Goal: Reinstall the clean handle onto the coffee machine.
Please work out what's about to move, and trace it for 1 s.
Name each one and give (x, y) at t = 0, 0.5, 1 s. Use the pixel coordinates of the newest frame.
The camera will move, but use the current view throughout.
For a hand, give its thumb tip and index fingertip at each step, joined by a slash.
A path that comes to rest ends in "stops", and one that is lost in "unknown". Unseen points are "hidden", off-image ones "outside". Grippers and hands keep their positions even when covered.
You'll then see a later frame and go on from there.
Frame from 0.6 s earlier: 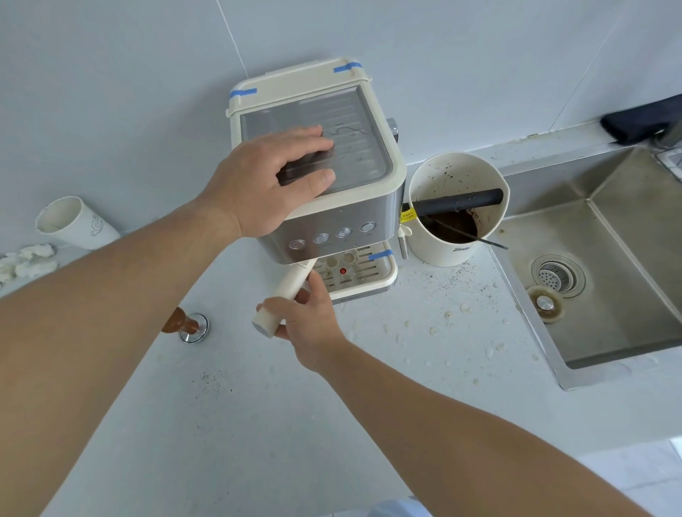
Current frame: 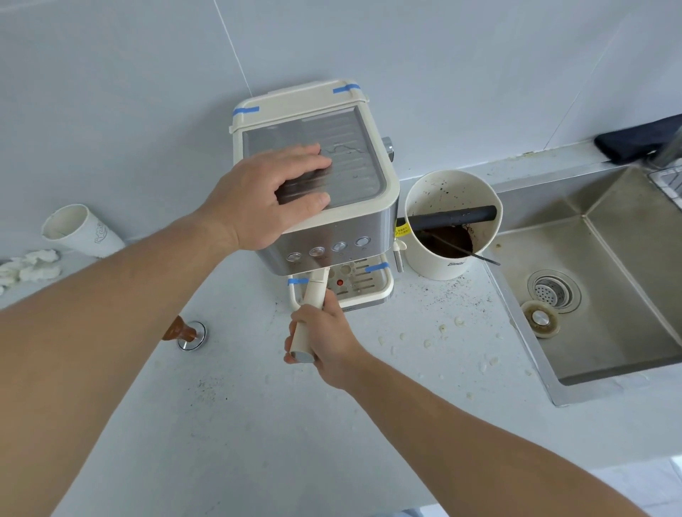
cream portafilter handle: (310, 313) (334, 310) (334, 310)
right hand: (294, 320)/(299, 295) (314, 334)/(314, 299) (314, 336)/(313, 300)

